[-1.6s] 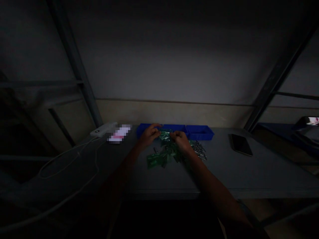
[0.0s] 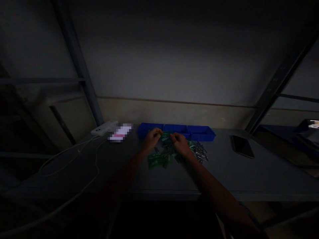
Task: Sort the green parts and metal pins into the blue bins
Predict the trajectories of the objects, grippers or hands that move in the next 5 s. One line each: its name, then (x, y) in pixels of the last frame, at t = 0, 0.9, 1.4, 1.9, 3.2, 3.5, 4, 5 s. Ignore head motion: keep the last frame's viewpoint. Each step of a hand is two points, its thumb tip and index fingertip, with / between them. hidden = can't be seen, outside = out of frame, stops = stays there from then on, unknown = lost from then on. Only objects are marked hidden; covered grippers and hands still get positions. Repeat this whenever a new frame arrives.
left hand: (160, 135)/(162, 133) (159, 134)/(162, 136) (158, 127)/(162, 135) unknown
right hand: (170, 134)/(174, 141) (169, 135)/(173, 142) (173, 134)/(172, 137) (169, 137)/(167, 137) (170, 136)/(169, 138) (170, 136)/(169, 138) (169, 138)/(168, 139) (171, 140)/(166, 138)

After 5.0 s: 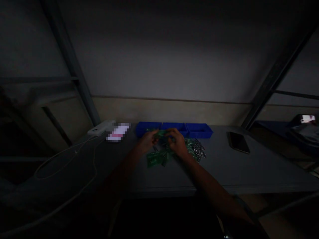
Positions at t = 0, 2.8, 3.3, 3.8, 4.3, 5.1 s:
small green plastic bag: (162, 135) (160, 144) (163, 142) (168, 130) (167, 135) (170, 134)
right hand: (169, 139)/(164, 138) (159, 146)/(156, 145) (168, 146)/(158, 141) (170, 132)/(174, 137) (167, 140)/(167, 136) (171, 135)/(172, 129)

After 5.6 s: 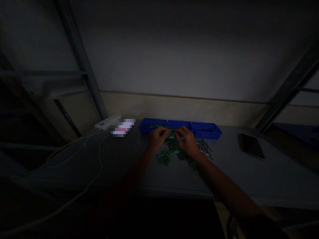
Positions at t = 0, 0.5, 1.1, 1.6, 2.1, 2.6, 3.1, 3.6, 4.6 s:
left hand: (170, 131)/(169, 133) (171, 131)/(169, 133) (170, 133)/(168, 124) (170, 134)/(169, 134) (169, 131)/(168, 126) (170, 132)/(169, 130) (167, 130)/(169, 131) (169, 132)/(169, 132) (166, 136)/(169, 134)
right hand: (175, 134)/(171, 133) (178, 131)/(176, 133) (176, 133)/(179, 133) (179, 129)/(179, 132) (175, 134)/(178, 126) (177, 131)/(178, 133) (179, 130)/(179, 133) (177, 132)/(179, 128) (179, 131)/(182, 129)

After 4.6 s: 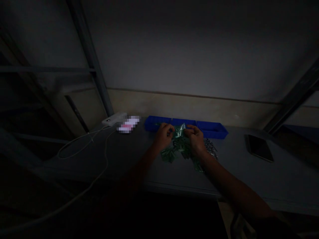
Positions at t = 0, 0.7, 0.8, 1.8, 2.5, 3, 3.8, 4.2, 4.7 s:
small green plastic bag: (179, 131) (180, 134) (180, 134) (175, 127) (180, 133) (176, 129) (182, 139) (179, 140) (182, 132)
left hand: (171, 134)/(174, 132) (178, 134)/(178, 132) (178, 134)/(178, 132) (173, 129)/(172, 122) (174, 133)/(177, 133) (173, 127)/(172, 125) (179, 137)/(181, 135) (176, 141)/(176, 135) (181, 133)/(180, 130)
right hand: (185, 129)/(187, 127) (184, 129)/(185, 129) (185, 129)/(185, 129) (186, 125)/(183, 126) (184, 132)/(183, 128) (185, 133)/(181, 129) (185, 135)/(183, 132) (183, 137)/(181, 134) (186, 127)/(184, 126)

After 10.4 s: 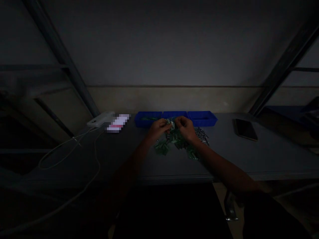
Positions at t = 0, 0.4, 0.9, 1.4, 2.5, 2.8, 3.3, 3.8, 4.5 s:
left hand: (173, 125)/(170, 125) (171, 122)/(168, 123) (173, 127)/(170, 130) (172, 122)/(167, 116) (176, 125)/(175, 122) (168, 121)/(167, 116) (169, 121)/(168, 128) (168, 120)/(168, 125) (169, 123)/(168, 124)

